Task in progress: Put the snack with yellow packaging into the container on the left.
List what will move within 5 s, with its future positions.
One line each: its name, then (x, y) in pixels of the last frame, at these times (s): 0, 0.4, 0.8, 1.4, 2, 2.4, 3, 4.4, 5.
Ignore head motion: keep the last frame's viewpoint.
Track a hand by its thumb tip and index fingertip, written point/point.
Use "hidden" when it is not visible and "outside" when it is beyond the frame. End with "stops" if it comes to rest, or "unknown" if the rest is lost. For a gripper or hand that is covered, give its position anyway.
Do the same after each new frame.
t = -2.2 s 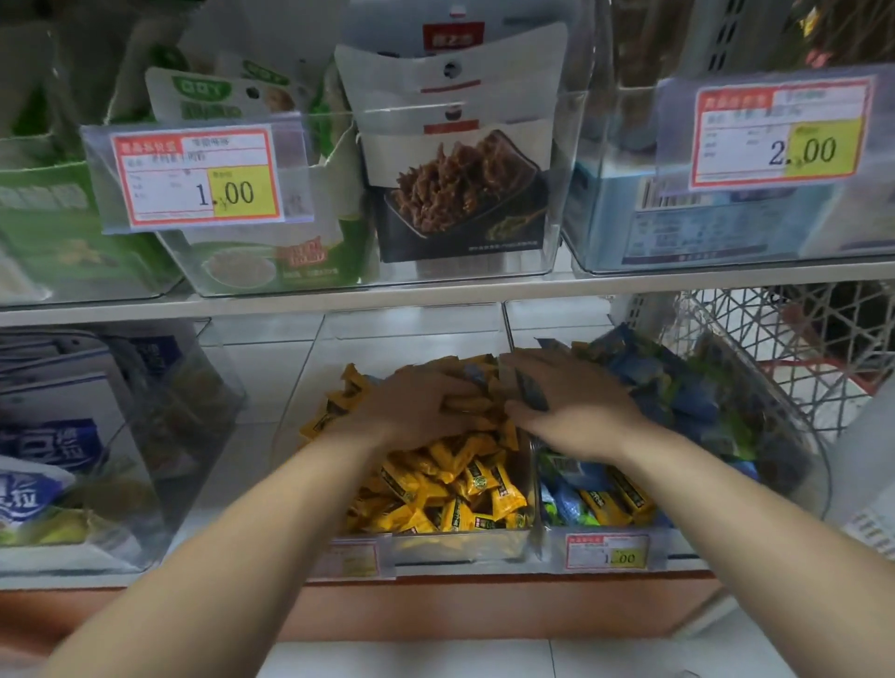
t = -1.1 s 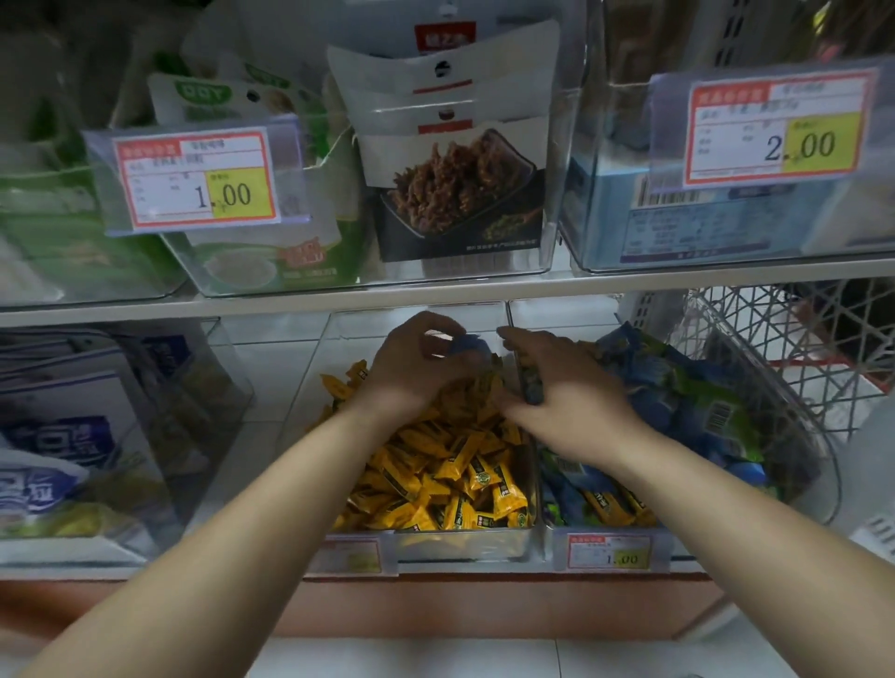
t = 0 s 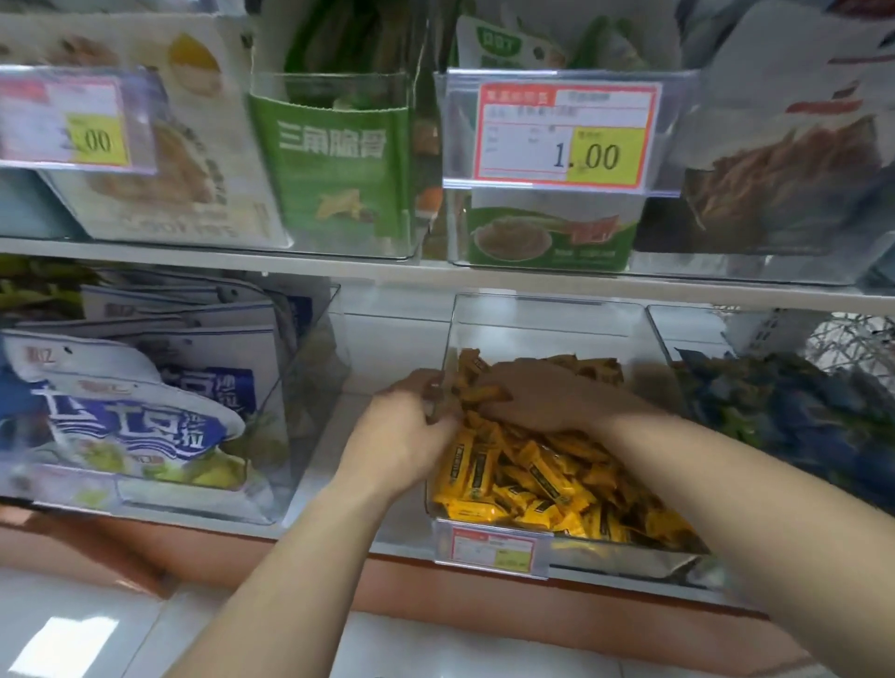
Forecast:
small blue-green snack packet: hidden hidden hidden (488, 379) (555, 397) (604, 383) (509, 377) (454, 365) (404, 360)
small blue-green snack packet: hidden hidden hidden hidden (462, 395) (511, 428) (484, 409) hidden hidden
left hand: (456, 406)/(448, 377) (456, 406)/(449, 371) (458, 410)/(455, 372) (464, 408)/(450, 379) (572, 447)/(544, 372) (525, 443)/(525, 379) (487, 337)/(499, 343) (495, 364)/(469, 335) (430, 360)/(414, 341)
right hand: (475, 406)/(468, 398) (533, 412)/(541, 392) (456, 393)/(483, 370) (486, 402)/(476, 376) (564, 426)/(527, 377) (591, 377)/(579, 377) (520, 387)/(518, 366) (470, 352)/(468, 343) (455, 404)/(457, 383)

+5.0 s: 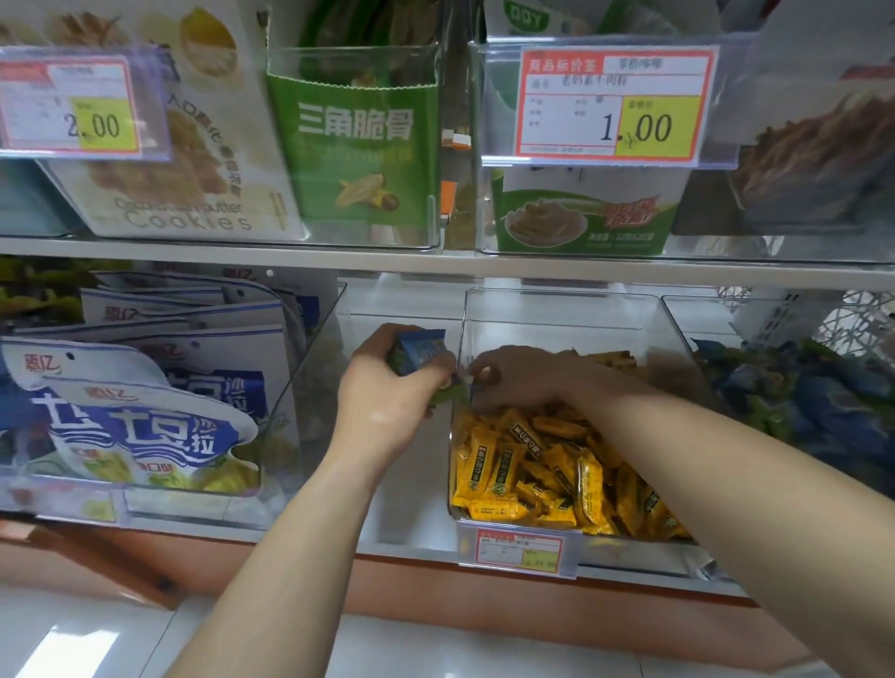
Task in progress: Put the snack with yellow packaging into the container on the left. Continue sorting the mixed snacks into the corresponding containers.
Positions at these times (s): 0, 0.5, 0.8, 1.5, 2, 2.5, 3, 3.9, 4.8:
small blue-green snack packet: (421, 356) (424, 352) (561, 360) hidden hidden hidden hidden hidden hidden
small blue-green snack packet: hidden (484, 376) (727, 363) hidden hidden hidden hidden hidden hidden
left hand: (448, 356)/(431, 337) (454, 352)/(437, 336) (604, 373)/(580, 346) (832, 392)/(732, 321) (502, 399)/(475, 355) (469, 416)/(461, 391) (474, 416)/(461, 387) (685, 450)/(658, 389) (584, 405)/(578, 384)
right hand: (469, 402)/(469, 381) (489, 362)/(497, 350) (734, 362)/(736, 340) (853, 394)/(838, 378) (617, 429)/(598, 407) (480, 394)/(471, 386) (489, 367)/(484, 364) (782, 356)/(768, 351) (679, 408)/(667, 350)

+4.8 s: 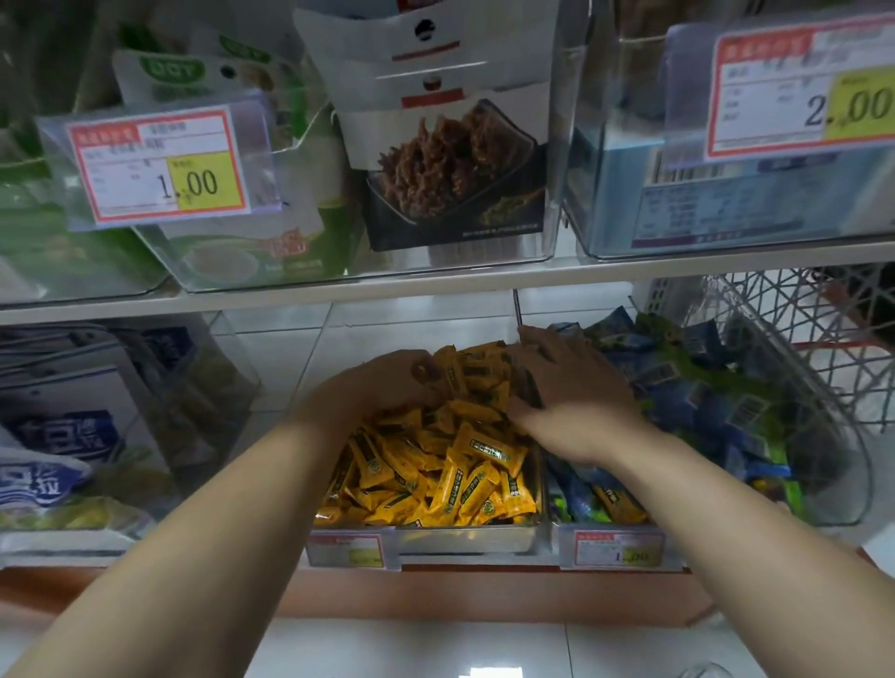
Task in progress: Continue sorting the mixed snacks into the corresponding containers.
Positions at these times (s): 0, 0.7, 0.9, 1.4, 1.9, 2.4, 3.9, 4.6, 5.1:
small blue-green snack packet: hidden (429, 375) (429, 375) (412, 361) (424, 354) (424, 337) hidden hidden hidden
left hand: (445, 400)/(444, 380) (409, 362)/(373, 385) (436, 385)/(428, 359) (403, 339)/(410, 341) (447, 365)/(439, 351) (413, 329)/(411, 322) (508, 453)/(501, 403) (478, 440)/(485, 395) (508, 400)/(505, 353)
right hand: (502, 397)/(501, 341) (505, 398)/(511, 338) (506, 397)/(515, 333) (503, 396)/(514, 333) (503, 397)/(514, 333) (499, 380)/(508, 321) (594, 365)/(602, 332) (512, 414)/(524, 345) (510, 417)/(522, 348)

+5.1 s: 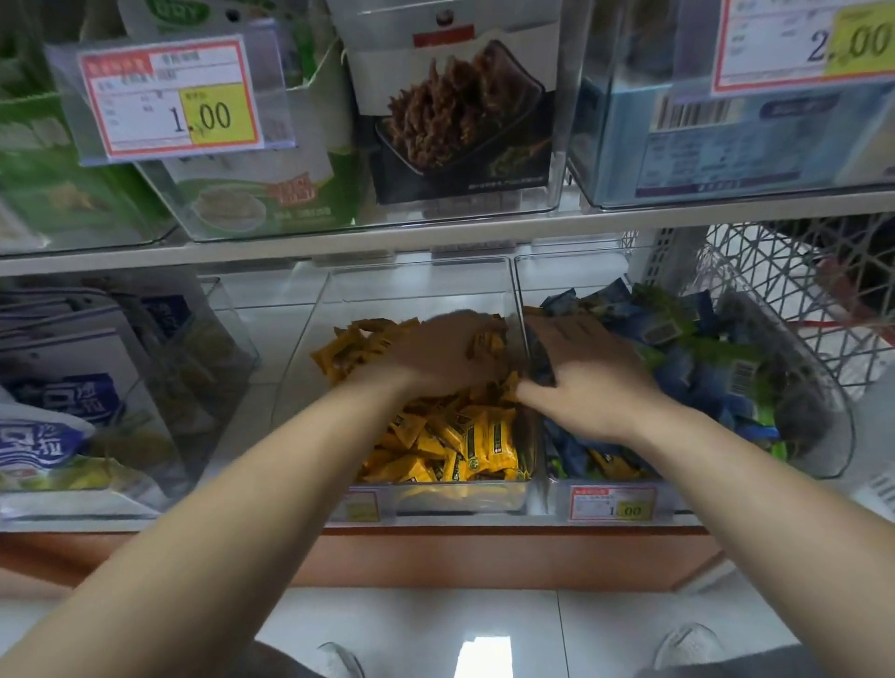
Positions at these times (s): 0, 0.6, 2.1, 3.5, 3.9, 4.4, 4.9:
left hand: (507, 366)/(504, 323) (440, 373)/(430, 354) (490, 329)/(496, 327) (431, 373)/(426, 355) (477, 330)/(454, 347) (463, 337)/(460, 337) (496, 326)/(496, 329)
right hand: (509, 380)/(521, 315) (514, 378)/(525, 310) (596, 302)/(583, 275) (508, 378)/(520, 302) (509, 377)/(522, 301) (506, 382)/(519, 305) (596, 299)/(577, 273)

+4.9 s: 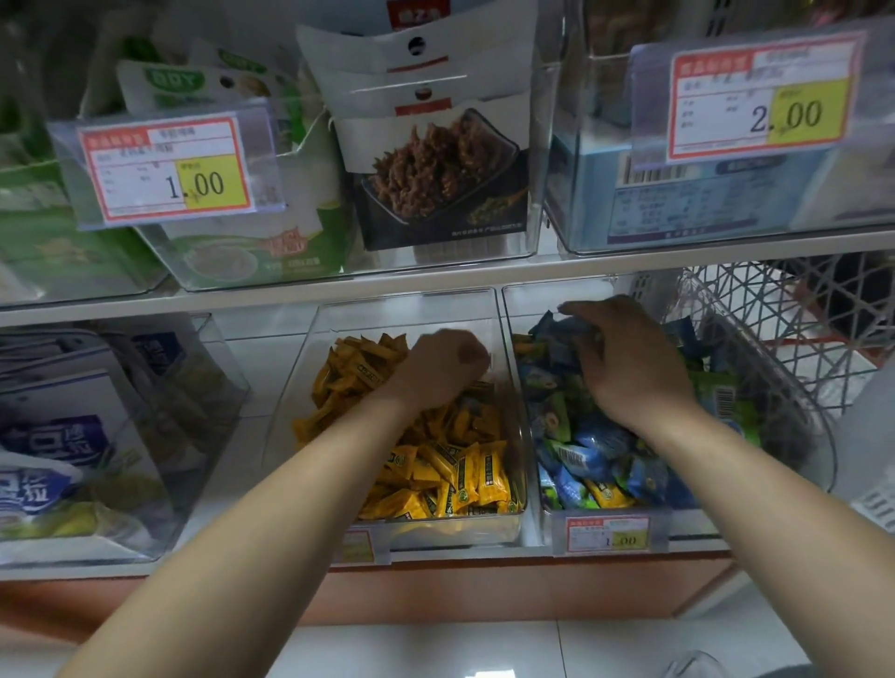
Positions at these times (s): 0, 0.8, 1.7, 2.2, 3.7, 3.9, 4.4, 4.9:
small blue-green snack packet: hidden hidden hidden hidden (390, 424) (382, 411) (350, 392) (259, 391)
left hand: (485, 356)/(485, 358) (482, 408)/(477, 396) (348, 412)/(348, 383) (291, 427)/(288, 377) (297, 427)/(297, 379) (298, 428)/(299, 390) (299, 414)/(283, 366) (260, 405)/(251, 388)
right hand: (580, 329)/(561, 305) (574, 367)/(573, 328) (568, 356)/(556, 349) (312, 485)/(297, 470) (432, 419)/(442, 409) (371, 421)/(392, 422) (330, 399)/(349, 378) (353, 484)/(345, 485)

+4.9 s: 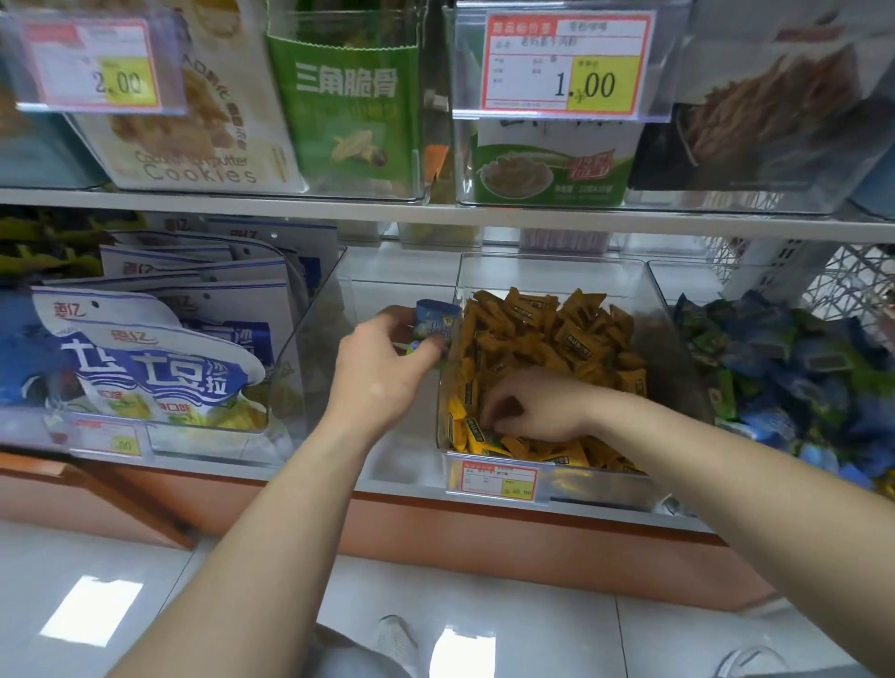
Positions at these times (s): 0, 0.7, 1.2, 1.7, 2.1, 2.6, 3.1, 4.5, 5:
small blue-green snack packet: (434, 323) (436, 325) (506, 335) (638, 325) hidden hidden hidden hidden hidden
small blue-green snack packet: hidden hidden (579, 346) (650, 332) hidden hidden hidden hidden hidden
left hand: (439, 335)/(432, 318) (442, 334)/(433, 317) (513, 338)/(488, 321) (627, 341)/(643, 331) (538, 338)/(526, 315) (452, 346)/(450, 329) (456, 343)/(454, 328) (475, 344)/(450, 302) (450, 357)/(449, 322)
right hand: (492, 428)/(480, 429) (493, 443)/(493, 431) (571, 377)/(570, 316) (623, 357)/(626, 301) (727, 352)/(724, 302) (581, 353)/(578, 323) (555, 371)/(566, 341) (721, 362)/(722, 367) (474, 433)/(456, 400)

